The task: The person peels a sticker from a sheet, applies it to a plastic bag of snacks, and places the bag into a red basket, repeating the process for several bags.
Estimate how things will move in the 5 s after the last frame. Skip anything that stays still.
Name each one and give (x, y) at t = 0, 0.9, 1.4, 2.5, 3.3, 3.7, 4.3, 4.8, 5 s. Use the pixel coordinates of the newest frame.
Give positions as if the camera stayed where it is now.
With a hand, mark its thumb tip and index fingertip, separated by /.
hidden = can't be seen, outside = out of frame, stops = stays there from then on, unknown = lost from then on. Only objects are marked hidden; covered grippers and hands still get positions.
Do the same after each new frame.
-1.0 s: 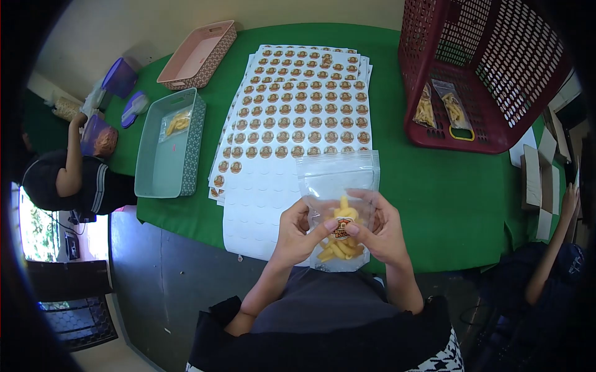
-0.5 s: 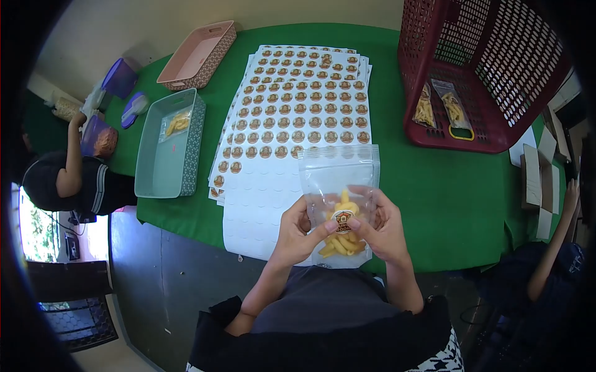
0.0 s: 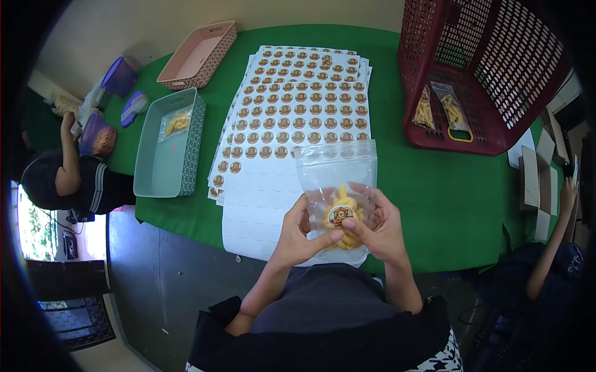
clear zip bag of yellow snacks with round sticker: (338, 206) (334, 206) (329, 209) (338, 205) (328, 208) (326, 209) (320, 220) (327, 228) (331, 229)
left hand: (340, 230)/(330, 191) (343, 225)/(325, 192) (338, 220)/(320, 195) (338, 226)/(328, 195) (341, 225)/(318, 195) (333, 218)/(315, 194) (306, 211)/(302, 186) (330, 222)/(332, 217) (333, 223)/(335, 218)
right hand: (346, 220)/(350, 188) (351, 214)/(345, 195) (355, 210)/(339, 199) (364, 201)/(348, 191) (355, 208)/(341, 198) (353, 211)/(339, 200) (328, 242)/(331, 217) (336, 229)/(336, 211) (340, 225)/(340, 221)

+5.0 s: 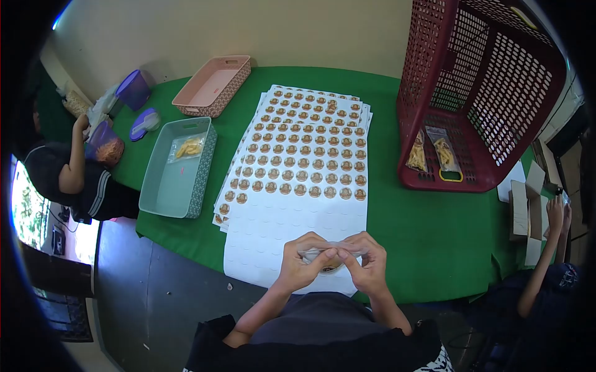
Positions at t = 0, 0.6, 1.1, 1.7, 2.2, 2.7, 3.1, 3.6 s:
clear zip bag of yellow snacks with round sticker: (331, 257) (336, 251) (340, 241) (330, 261) (334, 263) (327, 263) (316, 242) (321, 250)
left hand: (332, 252)/(334, 247) (326, 253)/(325, 253) (323, 246)/(324, 229) (322, 253)/(324, 251) (330, 256)/(328, 253) (318, 253)/(308, 251) (339, 269)/(326, 223) (318, 241)/(317, 236)
right hand: (339, 253)/(339, 250) (349, 251)/(350, 248) (360, 248)/(359, 243) (354, 245)/(362, 230) (344, 253)/(343, 249) (348, 251)/(351, 253) (332, 263)/(329, 244) (328, 263)/(333, 251)

